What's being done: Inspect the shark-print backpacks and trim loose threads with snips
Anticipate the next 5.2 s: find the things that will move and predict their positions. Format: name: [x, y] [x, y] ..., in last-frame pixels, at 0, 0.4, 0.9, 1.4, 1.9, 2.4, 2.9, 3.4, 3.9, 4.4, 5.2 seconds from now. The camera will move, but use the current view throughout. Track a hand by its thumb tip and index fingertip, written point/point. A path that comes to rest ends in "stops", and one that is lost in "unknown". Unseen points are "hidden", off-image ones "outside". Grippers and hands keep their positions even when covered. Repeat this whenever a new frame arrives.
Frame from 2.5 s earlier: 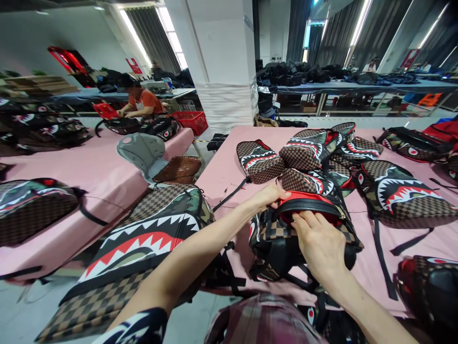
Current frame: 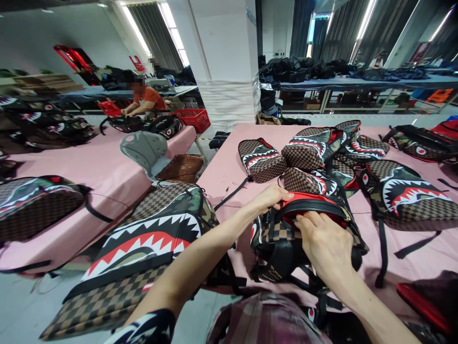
checkered shark-print backpack: [305, 239] [305, 237] [307, 241] [305, 241] [295, 237] [303, 242] [307, 242] [303, 238] [304, 236] [303, 240] [296, 250]
small black thread snips: hidden hidden [355, 274] hidden hidden hidden [305, 235] [315, 229] [343, 255] [350, 265] [352, 283]
left hand: [295, 197]/[292, 204] [295, 197]/[293, 204] [297, 204]/[290, 212] [294, 203]/[291, 210] [293, 200]/[292, 205] [298, 208]/[292, 215] [296, 207]/[293, 213] [292, 204]/[291, 207] [294, 204]/[296, 206] [331, 262]/[328, 245] [257, 239]/[249, 253]
right hand: [302, 219]/[300, 222] [300, 219]/[298, 218] [339, 257]/[333, 244] [296, 229]/[287, 227] [311, 221]/[300, 216] [317, 241]/[317, 231] [314, 234]/[310, 234] [331, 233]/[326, 228] [350, 249]/[335, 232] [350, 249]/[339, 243] [330, 278]/[328, 284]

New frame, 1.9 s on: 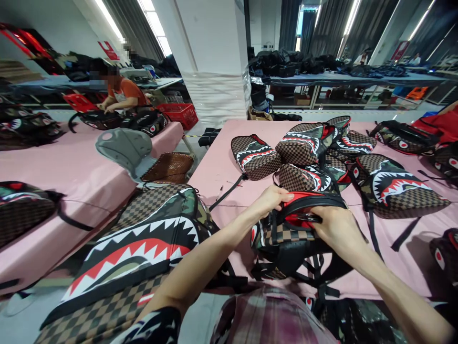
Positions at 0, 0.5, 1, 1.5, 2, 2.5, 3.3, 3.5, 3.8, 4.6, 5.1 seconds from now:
checkered shark-print backpack: [301, 235] [309, 240] [313, 239] [309, 236] [310, 234] [309, 238] [303, 248] [303, 251] [309, 240] [299, 234] [313, 239]
small black thread snips: hidden hidden [310, 233] [321, 226] [349, 250] [358, 259] [358, 275] [360, 259] [376, 249] [352, 282] [325, 244]
left hand: [296, 198]/[296, 203] [302, 206]/[296, 213] [300, 205]/[297, 211] [296, 202]/[294, 205] [298, 202]/[299, 204] [339, 258]/[333, 240] [263, 240]/[256, 255] [276, 247]/[277, 258] [300, 263]/[303, 242] [295, 252]/[298, 241] [304, 205]/[310, 202]
right hand: [316, 218]/[304, 213] [322, 237]/[321, 227] [320, 231]/[316, 231] [338, 229]/[332, 224] [355, 243]/[340, 228] [356, 244]/[346, 239] [337, 273]/[334, 278] [334, 259]/[324, 246] [349, 250]/[345, 244] [332, 266]/[327, 270] [376, 214]/[366, 222]

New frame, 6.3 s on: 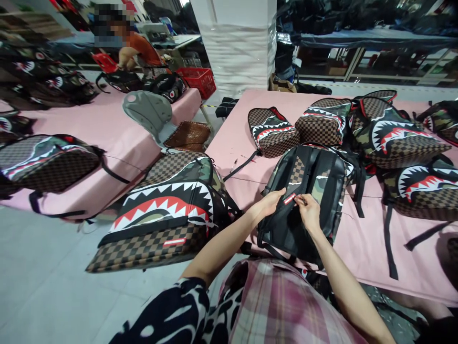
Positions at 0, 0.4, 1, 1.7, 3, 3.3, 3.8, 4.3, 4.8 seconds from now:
checkered shark-print backpack: [304, 203] [302, 203] [303, 205] [305, 186] [312, 189] stops
small black thread snips: [301, 200] [326, 220] [365, 197] [359, 185] [375, 179] [367, 169] [364, 167] stops
left hand: [285, 189]/[294, 196] [283, 187]/[291, 192] [287, 170]/[283, 159] [335, 134]/[341, 126] [359, 152]/[347, 155] stops
right hand: [296, 198]/[295, 200] [320, 217]/[318, 216] [349, 195]/[354, 188] [350, 181]/[348, 182] [370, 177]/[369, 176] [368, 169]/[367, 168] [367, 169]/[366, 167] [366, 164]/[365, 162] [365, 164]/[364, 163]

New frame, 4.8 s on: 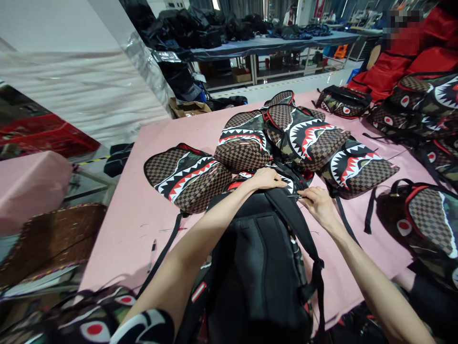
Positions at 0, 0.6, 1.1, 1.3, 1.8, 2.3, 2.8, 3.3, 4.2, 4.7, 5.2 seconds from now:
checkered shark-print backpack: [256, 263] [261, 266] [258, 284] [256, 281] [252, 269] [254, 255] [247, 272] [247, 282] [241, 295] [250, 288] [257, 265]
small black thread snips: [298, 196] [327, 249] [333, 256] [330, 251] [320, 251] [321, 252] [271, 290] [266, 337] outside [253, 258] [279, 208]
left hand: [287, 184]/[278, 188] [288, 184]/[279, 186] [237, 232]/[229, 208] [204, 233]/[201, 215] [192, 189]/[207, 191] [192, 192]/[207, 194] [197, 254]/[197, 249] [172, 268]/[187, 269] [175, 274]/[191, 278] [196, 276]/[191, 258] [212, 250]/[204, 254]
right hand: [300, 197]/[298, 194] [316, 254]/[318, 264] [323, 259]/[316, 263] [319, 256]/[312, 259] [310, 255]/[306, 257] [308, 254]/[306, 252] [273, 292]/[269, 274] outside outside [251, 255]/[250, 255] [276, 210]/[272, 209]

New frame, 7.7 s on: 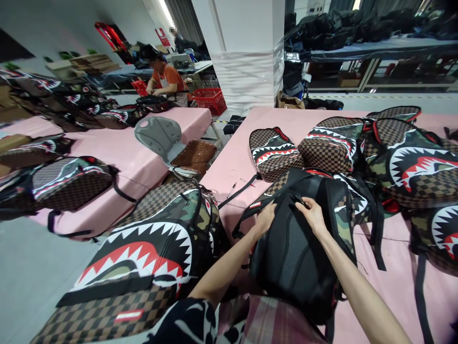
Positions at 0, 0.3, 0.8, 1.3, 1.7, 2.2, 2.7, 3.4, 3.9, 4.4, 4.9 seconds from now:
small black thread snips: [299, 202] [331, 200] [319, 224] [316, 239] [310, 249] [303, 229] [301, 227] [303, 224] [299, 227] [302, 224] [307, 223]
right hand: [298, 203]/[298, 202] [325, 199]/[320, 199] [323, 219]/[324, 223] [320, 232]/[321, 237] [318, 242]/[314, 236] [308, 224]/[308, 225] [306, 225]/[306, 223] [304, 219]/[304, 219] [303, 223]/[303, 221] [307, 223]/[307, 221] [309, 221]/[310, 222]

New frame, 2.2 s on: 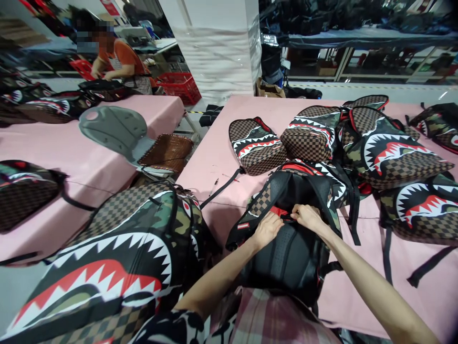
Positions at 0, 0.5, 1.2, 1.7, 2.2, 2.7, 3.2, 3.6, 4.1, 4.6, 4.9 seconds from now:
small black thread snips: [289, 219] [287, 218] [289, 214] [285, 218] [288, 215] [292, 213] [292, 212] [293, 212] [295, 209] [296, 198] [306, 193]
left hand: [282, 224]/[283, 224] [283, 222]/[283, 222] [282, 222]/[283, 221] [282, 222]/[283, 221] [278, 214]/[282, 212] [286, 207]/[282, 210] [278, 209]/[282, 212] [278, 206]/[283, 209] [288, 215]/[290, 211] [280, 217]/[288, 213] [288, 207]/[288, 208]
right hand: [293, 214]/[293, 214] [292, 215]/[291, 213] [289, 210]/[290, 209] [288, 214]/[289, 212] [292, 213]/[293, 211] [294, 211]/[295, 211] [293, 212]/[292, 209] [294, 211]/[293, 210] [297, 208]/[295, 207] [297, 200]/[294, 201] [302, 197]/[301, 194]

